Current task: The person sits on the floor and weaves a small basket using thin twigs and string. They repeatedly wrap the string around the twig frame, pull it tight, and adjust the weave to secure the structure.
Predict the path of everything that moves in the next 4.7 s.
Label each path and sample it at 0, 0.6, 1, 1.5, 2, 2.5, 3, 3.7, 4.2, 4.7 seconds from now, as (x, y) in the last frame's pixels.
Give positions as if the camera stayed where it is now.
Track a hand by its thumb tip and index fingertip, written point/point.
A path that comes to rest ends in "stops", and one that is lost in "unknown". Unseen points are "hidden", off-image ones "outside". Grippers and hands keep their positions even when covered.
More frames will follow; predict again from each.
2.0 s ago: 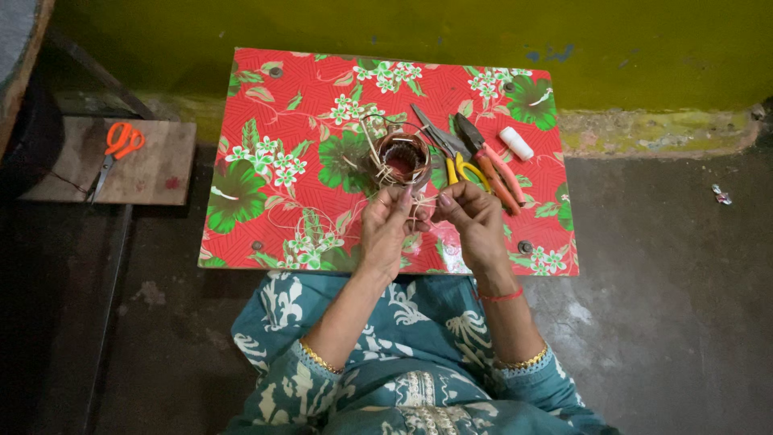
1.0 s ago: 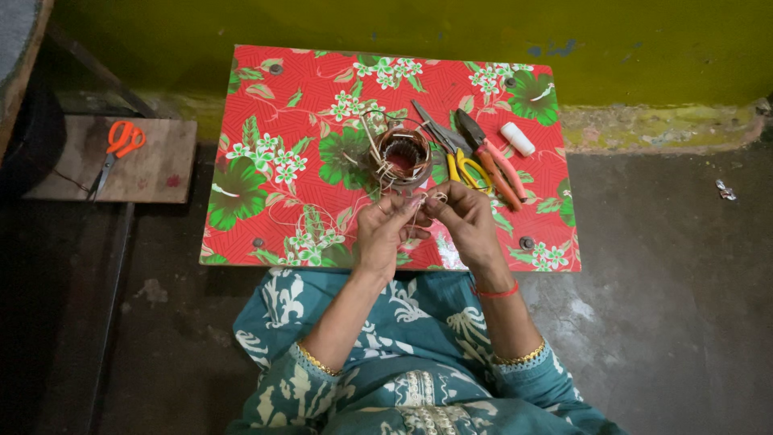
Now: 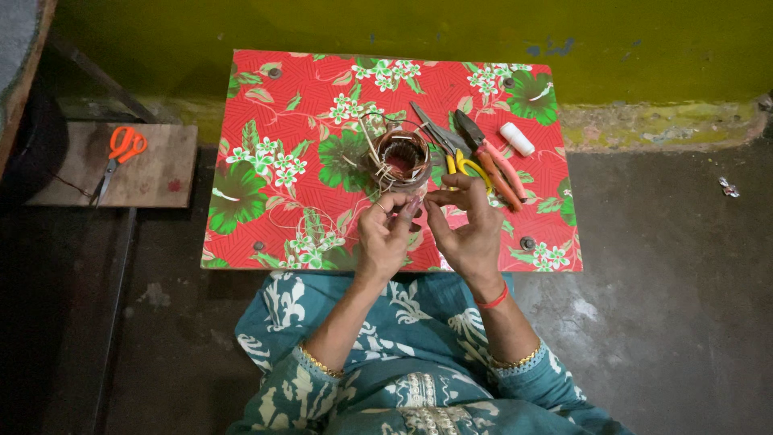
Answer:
thin cream string: (419, 203) (421, 205) (422, 202) (423, 201) (416, 202) (403, 200) (405, 202) (414, 195) (406, 205) (431, 207)
left hand: (414, 205)/(419, 200) (412, 211)/(414, 208) (413, 207)/(409, 200) (422, 207)/(418, 202) (404, 200)/(401, 204) (370, 194)/(378, 196) (387, 186)/(394, 191) (391, 193)/(394, 197) (386, 190)/(394, 180) (394, 186)/(400, 165)
right hand: (430, 203)/(449, 182) (439, 198)/(464, 180) (432, 203)/(455, 184) (432, 202)/(452, 186) (442, 196)/(462, 181) (439, 204)/(462, 184) (439, 200)/(436, 184) (473, 179)/(461, 190) (454, 191)/(458, 169) (455, 177)/(460, 172)

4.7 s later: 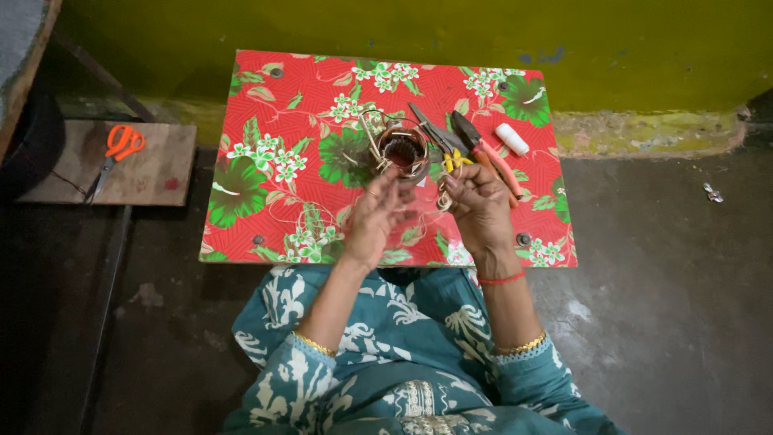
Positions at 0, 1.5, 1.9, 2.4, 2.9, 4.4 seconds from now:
thin cream string: (429, 210) (351, 208) (443, 211) (414, 198) (387, 222) (423, 211)
left hand: (391, 189)/(397, 169) (254, 191)/(231, 196) (456, 251)/(449, 208) (343, 208)/(347, 215) (333, 192)/(337, 208) (411, 217)/(414, 215)
right hand: (453, 181)/(457, 175) (496, 183)/(501, 178) (475, 177)/(480, 171) (532, 164)/(536, 160) (480, 187)/(484, 166) (452, 183)/(430, 192)

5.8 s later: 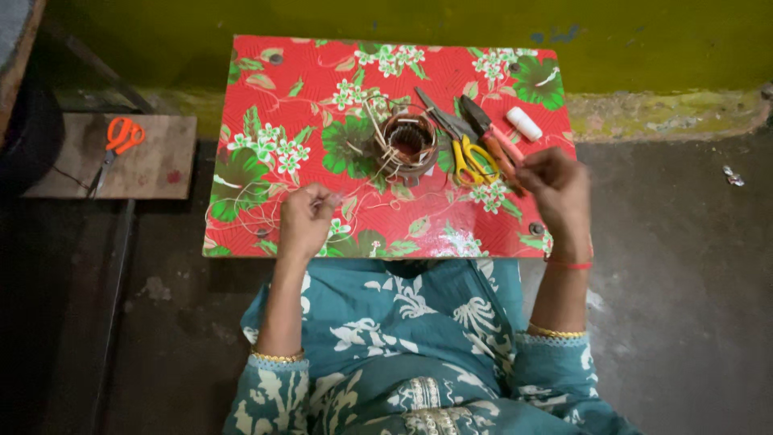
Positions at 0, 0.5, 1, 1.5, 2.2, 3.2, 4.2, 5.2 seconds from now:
thin cream string: (362, 193) (393, 201) (404, 200) (399, 198) (402, 195) (409, 194) (407, 191) (353, 180)
left hand: (339, 198)/(333, 204) (381, 212)/(385, 189) (401, 206)/(397, 199) (396, 201)/(395, 195) (395, 198)/(400, 194) (391, 197)/(400, 192) (378, 190)/(385, 185) (241, 172)/(233, 162)
right hand: (522, 173)/(527, 165) (405, 210)/(407, 197) (417, 197)/(422, 194) (411, 209)/(418, 198) (418, 192)/(420, 193) (451, 188)/(452, 171) (457, 179)/(456, 184) (482, 184)/(469, 190)

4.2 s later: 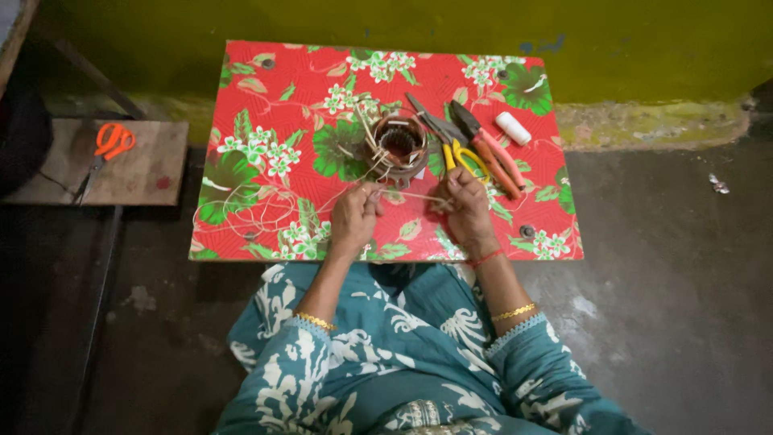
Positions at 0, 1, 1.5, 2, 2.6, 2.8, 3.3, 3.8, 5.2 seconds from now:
thin cream string: (405, 195) (351, 181) (340, 200) (368, 188) (394, 184) (381, 186) (396, 181) (397, 181) (382, 190)
left hand: (375, 193)/(383, 189) (241, 172)/(234, 163) (295, 196)/(303, 176) (383, 180)/(370, 172) (420, 188)/(415, 181) (423, 211)/(409, 201) (397, 166)/(384, 172) (392, 168)/(386, 172) (355, 182)/(369, 174)
right hand: (453, 182)/(452, 187) (477, 185)/(464, 192) (482, 172)/(479, 179) (438, 176)/(442, 178) (435, 178)/(438, 178) (434, 177)/(439, 176) (433, 176)/(437, 176) (433, 176)/(438, 176) (382, 219)/(388, 212)

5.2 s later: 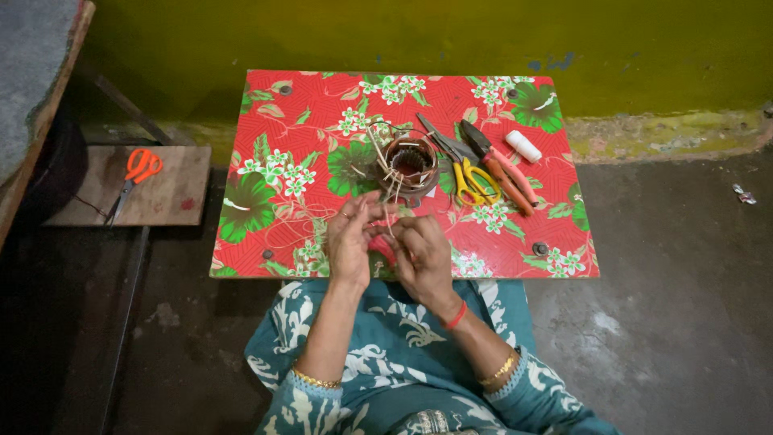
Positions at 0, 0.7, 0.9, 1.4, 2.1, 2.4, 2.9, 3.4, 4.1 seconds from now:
thin cream string: (389, 211) (377, 205) (379, 206) (381, 204) (379, 204) (379, 200) (417, 218) (449, 212) (438, 203)
left hand: (362, 204)/(376, 195) (344, 207)/(353, 201) (347, 206)/(360, 204) (378, 223)/(377, 225) (374, 217)/(374, 222) (371, 216)/(371, 218) (361, 185)/(365, 182) stops
right hand: (389, 240)/(394, 234) (407, 194)/(408, 197) (399, 186)/(405, 200) (421, 185)/(415, 192) (403, 189)/(416, 200) (414, 186)/(419, 198) (493, 169)/(485, 168) (520, 149)/(510, 133) (491, 123)/(488, 88)

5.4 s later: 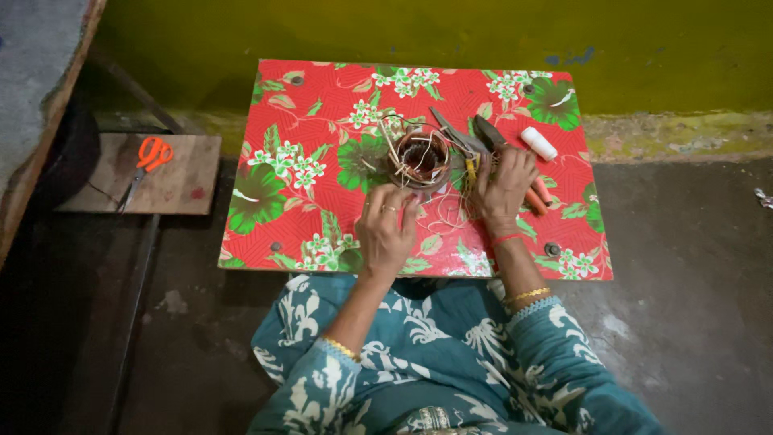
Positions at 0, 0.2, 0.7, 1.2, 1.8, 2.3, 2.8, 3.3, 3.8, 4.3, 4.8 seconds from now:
thin cream string: (441, 211) (440, 206) (440, 206) (439, 205) (432, 203) (408, 209) (408, 248) (376, 209) (388, 248) (395, 214) (412, 258)
left hand: (412, 199)/(402, 193) (415, 190)/(398, 180) (412, 188)/(401, 181) (410, 184)/(402, 182) (405, 196)/(402, 197) (395, 236)/(388, 234) (394, 308)/(388, 294) (327, 225)/(319, 221) (414, 221)/(403, 220) (378, 228)/(384, 217) (404, 325)/(408, 329)
right hand: (483, 155)/(497, 147) (481, 158)/(491, 148) (479, 158)/(489, 151) (477, 159)/(488, 154) (477, 159)/(488, 152) (470, 169)/(481, 154) (418, 223)/(409, 205) (401, 268)/(399, 263) (339, 341)/(342, 336) (408, 241)/(408, 223) (406, 229)/(407, 221)

